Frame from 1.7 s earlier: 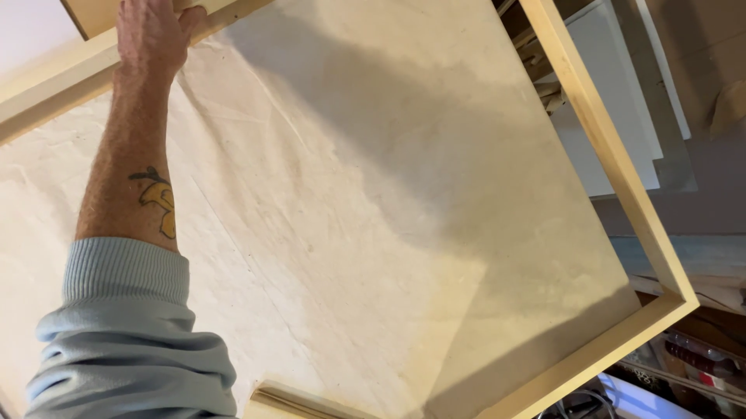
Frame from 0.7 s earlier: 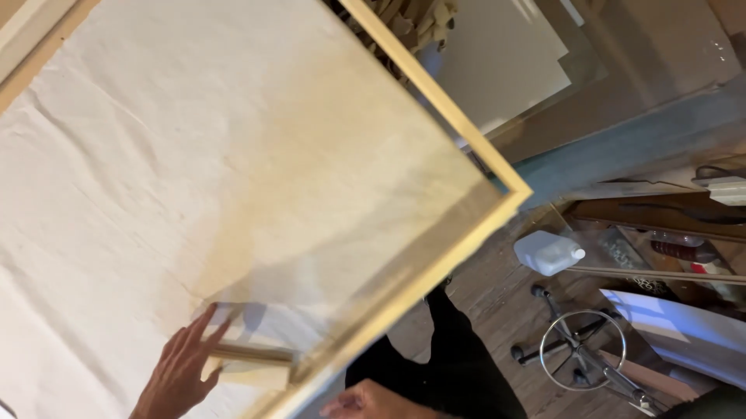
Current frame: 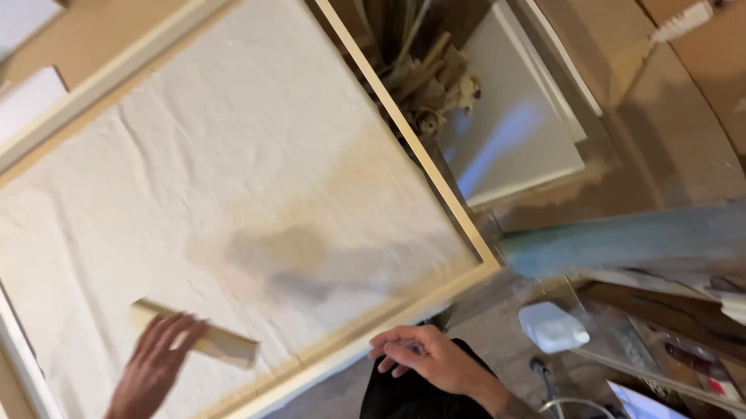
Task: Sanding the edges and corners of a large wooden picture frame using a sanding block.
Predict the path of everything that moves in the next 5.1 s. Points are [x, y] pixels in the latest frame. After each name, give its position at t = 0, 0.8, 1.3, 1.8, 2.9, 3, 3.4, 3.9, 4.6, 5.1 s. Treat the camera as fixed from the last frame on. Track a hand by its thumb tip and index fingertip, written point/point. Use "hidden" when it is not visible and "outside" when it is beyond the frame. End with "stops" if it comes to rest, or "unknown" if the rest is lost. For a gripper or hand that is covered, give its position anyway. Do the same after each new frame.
large wooden picture frame: [221, 209] [221, 209] [221, 209] [252, 236] [265, 263] [257, 260] [252, 250] [246, 248] [286, 266] [309, 269]
long wooden sanding block: [195, 333] [543, 206] [554, 251] [479, 250] [450, 232] [493, 286] [480, 273] [486, 279] [521, 279] [500, 225]
left hand: [181, 350]/[201, 321] [481, 248]/[446, 213] [516, 281]/[488, 237] [502, 267]/[461, 212] [495, 272]/[452, 216] [492, 275]/[450, 218] [488, 273]/[450, 213] [488, 268]/[452, 211] [499, 269]/[454, 213] [504, 271]/[457, 214]
right hand: [388, 347]/[372, 346] [559, 190]/[535, 166] [571, 234]/[552, 214] [506, 247]/[490, 218] [479, 237]/[471, 210] [516, 283]/[507, 260] [510, 275]/[503, 250] [510, 281]/[505, 252] [517, 273]/[509, 243] [499, 234]/[492, 208]

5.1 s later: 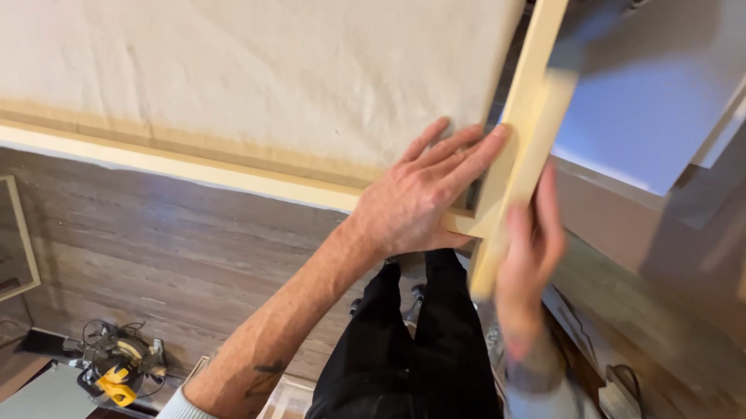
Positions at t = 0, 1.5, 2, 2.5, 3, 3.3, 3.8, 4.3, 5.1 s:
large wooden picture frame: [256, 41] outside outside outside outside outside outside outside outside
long wooden sanding block: [522, 186] [475, 222] [483, 123] [503, 108] [476, 190] [511, 89] [512, 88] [504, 154] [525, 53]
left hand: [475, 249]/[498, 129] [449, 225]/[474, 123] [445, 232]/[472, 130] [447, 233]/[476, 122] [438, 232]/[468, 127] [451, 229]/[480, 124] [441, 239]/[469, 139] [449, 244]/[482, 139] [454, 233]/[490, 125]
right hand: [517, 203]/[543, 161] [466, 244]/[486, 217] [471, 170]/[494, 136] [485, 158]/[518, 119] [467, 221]/[487, 186] [495, 138]/[522, 102] [488, 136]/[519, 98] [494, 173]/[528, 122] [500, 105]/[537, 56]

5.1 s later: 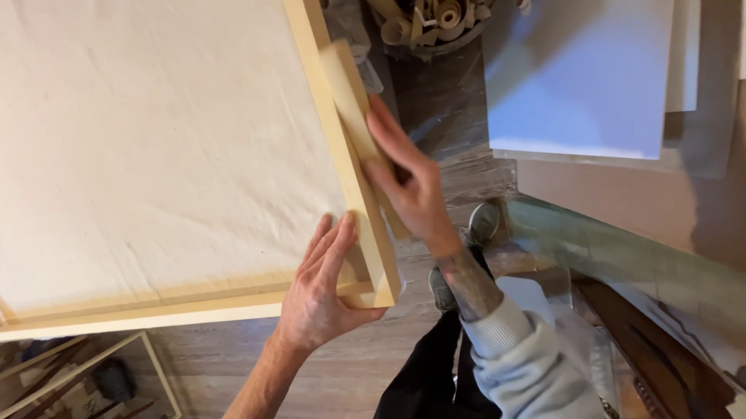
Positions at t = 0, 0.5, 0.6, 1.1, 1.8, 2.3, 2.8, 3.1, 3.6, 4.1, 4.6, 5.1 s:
large wooden picture frame: [146, 134] [160, 148] [146, 141] [111, 128] [156, 144] [147, 143] [131, 142] [126, 122] [126, 122] [108, 77] [103, 64] [92, 52]
long wooden sanding block: [362, 137] [371, 160] [381, 214] [398, 280] [373, 179] [379, 223] [410, 314] [507, 340] [430, 294] [336, 71] [339, 69] [333, 51]
left hand: [382, 300]/[348, 209] [381, 308]/[351, 221] [381, 308]/[350, 220] [378, 298]/[341, 212] [379, 302]/[345, 215] [378, 303]/[343, 215] [384, 301]/[345, 210] [369, 294]/[391, 265] [311, 121]/[284, 56] [317, 122]/[305, 76] [324, 129]/[306, 90] [324, 131]/[307, 89]
right hand: [368, 181]/[371, 136] [373, 195]/[377, 148] [392, 253]/[391, 210] [408, 307]/[402, 272] [378, 215]/[380, 174] [387, 250]/[385, 216] [415, 333]/[409, 302] [511, 353]/[521, 319] [433, 308]/[434, 266] [347, 104]/[341, 57] [351, 103]/[346, 59] [345, 74]/[338, 36]

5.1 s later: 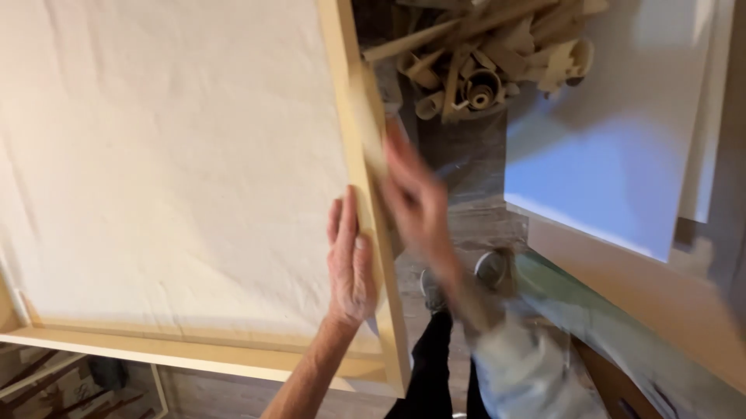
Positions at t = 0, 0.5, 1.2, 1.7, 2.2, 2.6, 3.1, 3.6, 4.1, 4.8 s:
large wooden picture frame: [175, 163] [147, 146] [120, 120] [154, 91] [153, 88] [163, 105] [160, 102] [124, 102] [86, 20] outside
long wooden sanding block: [377, 157] [377, 156] [380, 192] [373, 163] [367, 139] [358, 22] [355, 21] outside [373, 76] outside
left hand: [363, 239]/[350, 193] [361, 241]/[349, 193] [355, 241]/[345, 200] [357, 256]/[351, 217] [356, 253]/[351, 219] [362, 261]/[354, 226] [362, 252]/[352, 215] [367, 254]/[357, 217] outside outside
right hand: [384, 177]/[383, 146] [384, 184]/[384, 148] [387, 227]/[388, 188] [381, 202]/[383, 157] [375, 178]/[377, 144] [360, 69]/[360, 22] [360, 67]/[360, 16] outside [378, 80]/[386, 37] outside

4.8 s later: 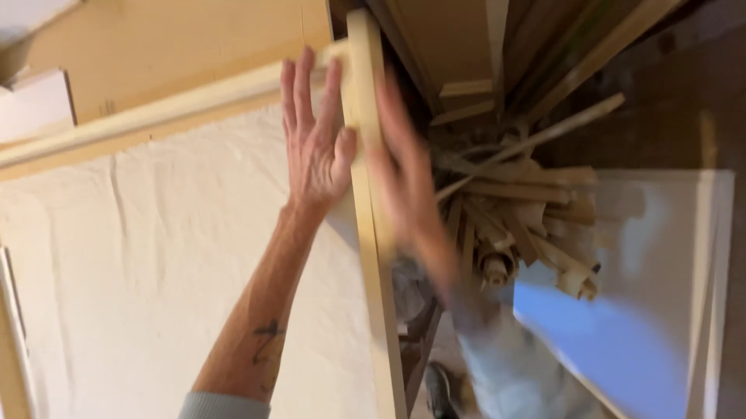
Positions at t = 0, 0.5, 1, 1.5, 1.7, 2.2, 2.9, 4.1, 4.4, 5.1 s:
large wooden picture frame: [198, 297] [192, 294] [181, 293] [181, 293] [179, 296] [154, 298] [158, 292] [195, 287] [198, 287] [205, 291]
long wooden sanding block: [373, 134] [370, 127] [378, 167] [374, 144] [379, 113] [371, 57] [369, 58] [380, 160] [385, 196] [369, 96]
right hand: [371, 146]/[384, 89] [370, 136]/[381, 83] [376, 179]/[386, 121] [375, 155]/[386, 98] [378, 112]/[388, 64] [371, 63]/[375, 8] [377, 62]/[381, 13] [376, 174]/[383, 128] [380, 210]/[386, 165] [369, 103]/[375, 58]

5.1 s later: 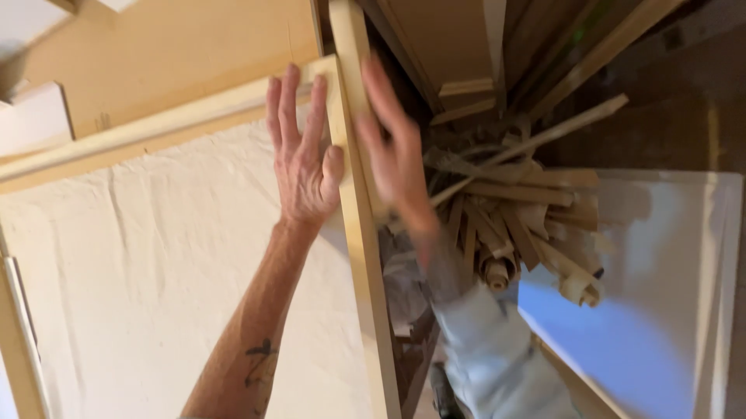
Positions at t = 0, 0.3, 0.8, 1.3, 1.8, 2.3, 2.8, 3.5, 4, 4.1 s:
large wooden picture frame: [198, 314] [195, 306] [197, 308] [191, 304] [179, 306] [184, 307] [201, 306] [213, 313] [208, 349] [208, 349]
long wooden sanding block: [360, 111] [380, 256] [381, 278] [375, 229] [368, 172] [368, 179] [378, 235] [364, 145] [404, 246] [414, 312]
left hand: [336, 147]/[322, 79] [332, 143]/[318, 78] [331, 142]/[320, 81] [336, 146]/[322, 82] [334, 147]/[319, 81] [335, 145]/[318, 80] [330, 142]/[318, 78] [330, 140]/[316, 75] [336, 198]/[310, 148] [350, 263]/[330, 214]
right hand: [360, 117]/[366, 71] [371, 239]/[378, 189] [377, 261]/[382, 210] [366, 231]/[376, 174] [366, 184]/[373, 137] [366, 186]/[374, 138] [373, 246]/[373, 211] [367, 179]/[370, 139] [402, 275]/[411, 235] [416, 326]/[423, 286]

